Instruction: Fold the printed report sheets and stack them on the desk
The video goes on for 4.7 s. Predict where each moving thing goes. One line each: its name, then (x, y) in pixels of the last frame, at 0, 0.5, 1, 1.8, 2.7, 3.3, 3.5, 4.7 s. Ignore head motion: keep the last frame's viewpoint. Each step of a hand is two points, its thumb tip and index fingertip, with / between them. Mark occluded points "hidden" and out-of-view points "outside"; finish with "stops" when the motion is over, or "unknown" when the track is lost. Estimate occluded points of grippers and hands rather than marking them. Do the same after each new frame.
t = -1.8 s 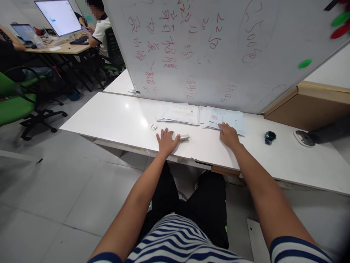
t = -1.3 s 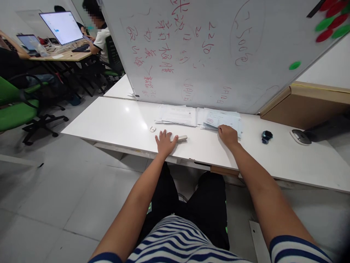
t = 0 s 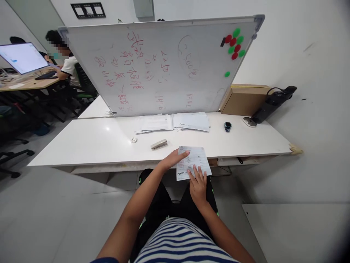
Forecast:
report sheet with printed table: (193, 163) (187, 149) (190, 148) (190, 148) hidden hidden hidden hidden
pale report sheet with black logo: (192, 122) (192, 122) (192, 122) (189, 126) (189, 149) (189, 151) (190, 151) hidden
pale blue report with red stamp: hidden hidden hidden hidden (191, 121) (191, 121) (191, 121) (191, 148)
left hand: (189, 152)/(191, 150) (179, 141)/(178, 142) (180, 141)/(178, 141) (177, 139)/(177, 142) (177, 139)/(173, 144) (177, 138)/(174, 143) (177, 138)/(174, 143) (174, 136)/(172, 143)
right hand: (192, 180)/(186, 170) (202, 140)/(197, 133) (197, 131)/(194, 126) (200, 127)/(198, 124) (192, 161)/(192, 154) (194, 134)/(193, 129) (196, 133)/(193, 129) (196, 163)/(191, 156)

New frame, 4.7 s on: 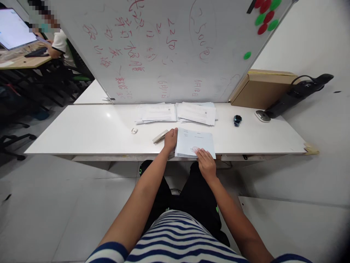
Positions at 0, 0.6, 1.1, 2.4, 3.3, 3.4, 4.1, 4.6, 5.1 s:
pale blue report with red stamp: (195, 143) (196, 144) (194, 129) (203, 156) (186, 158) stops
left hand: (177, 128)/(175, 136) (184, 137)/(182, 136) (182, 133)/(180, 130) (170, 134)/(166, 129) (174, 127)/(171, 127) stops
right hand: (200, 158)/(194, 151) (197, 159)/(195, 151) (207, 132)/(207, 130) (209, 165)/(210, 162) (194, 164)/(193, 160) stops

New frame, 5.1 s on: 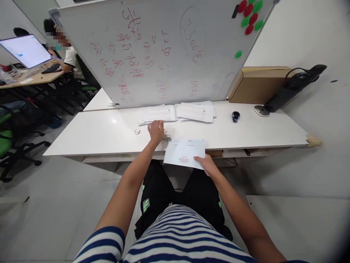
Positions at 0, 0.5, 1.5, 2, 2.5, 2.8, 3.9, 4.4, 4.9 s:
pale blue report with red stamp: (185, 153) (207, 148) (208, 148) (186, 133) (158, 110) (156, 114) (159, 114) stops
pale blue sheet with red stamp: hidden hidden hidden hidden hidden hidden (195, 111) (195, 107) (203, 111)
right hand: (194, 158)/(193, 154) (217, 155)/(217, 148) (218, 156)/(221, 145) (196, 138)/(199, 134) (171, 112)/(172, 110) (169, 116)/(170, 113) (198, 121)/(198, 122) (204, 113)/(204, 114) (208, 130)/(202, 131)

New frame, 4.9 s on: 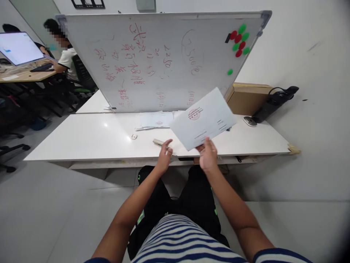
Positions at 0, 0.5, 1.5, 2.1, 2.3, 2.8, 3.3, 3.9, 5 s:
pale blue sheet with red stamp: (202, 119) (191, 143) (183, 145) (182, 146) (182, 146) (184, 147) hidden hidden hidden
blank white sheet: hidden (192, 119) (192, 119) (192, 119) (192, 119) (189, 121) (182, 145) (182, 147) (183, 148)
left hand: (169, 146)/(169, 139) (177, 145)/(177, 143) (171, 146)/(172, 143) (171, 147)/(171, 146) (171, 147)/(171, 146) (171, 147)/(171, 147) (167, 144)/(171, 143) (169, 145)/(170, 148) (168, 146)/(170, 148)
right hand: (207, 137)/(202, 137) (189, 156)/(187, 159) (188, 130)/(186, 131) (190, 129)/(190, 121) (193, 129)/(191, 126) (195, 121)/(191, 118) (187, 159)/(181, 150) (182, 161)/(178, 154) (198, 119)/(195, 119)

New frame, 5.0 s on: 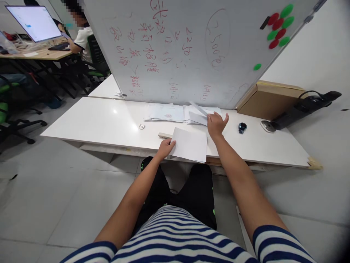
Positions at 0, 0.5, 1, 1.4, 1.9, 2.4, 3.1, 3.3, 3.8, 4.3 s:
blank white sheet: (189, 145) (178, 141) hidden hidden hidden hidden hidden hidden hidden hidden
report with table and red stamp: (201, 113) (202, 146) (190, 146) (192, 144) (194, 151) (190, 135) (199, 138) (199, 139) (197, 152) (196, 157)
left hand: (175, 141)/(176, 143) (175, 140)/(175, 144) (178, 142)/(178, 142) (180, 147)/(179, 145) (179, 149)/(180, 143) (173, 139)/(172, 134) (190, 140)/(190, 140) (187, 141)/(186, 142) (185, 144)/(183, 138) (173, 133)/(173, 132)
right hand: (210, 116)/(206, 116) (197, 151)/(198, 152) (182, 155)/(181, 158) (191, 154)/(190, 153) (204, 143)/(200, 137) (202, 140)/(201, 136) (206, 141)/(206, 137) (205, 143)/(203, 142) (202, 163)/(201, 160) (208, 167)/(206, 164)

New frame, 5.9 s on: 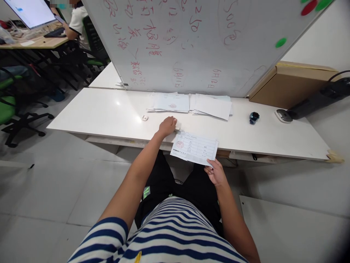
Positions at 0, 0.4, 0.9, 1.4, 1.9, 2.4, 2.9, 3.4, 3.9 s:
report with table and red stamp: (195, 148) (194, 148) (193, 149) (194, 149) (194, 148) (194, 150) (208, 158) (196, 153) (199, 153)
left hand: (177, 119)/(177, 123) (177, 121)/(177, 123) (177, 121)/(177, 123) (176, 121)/(177, 124) (178, 122)/(178, 115) (177, 121)/(177, 118) (177, 121)/(178, 121) (177, 121)/(178, 122) (175, 118)/(176, 120)
right hand: (207, 160)/(208, 158) (207, 160)/(208, 158) (206, 159)/(207, 157) (206, 159)/(206, 157) (206, 159)/(206, 156) (207, 160)/(207, 158) (228, 168)/(224, 160) (214, 163)/(211, 158) (212, 166)/(212, 162)

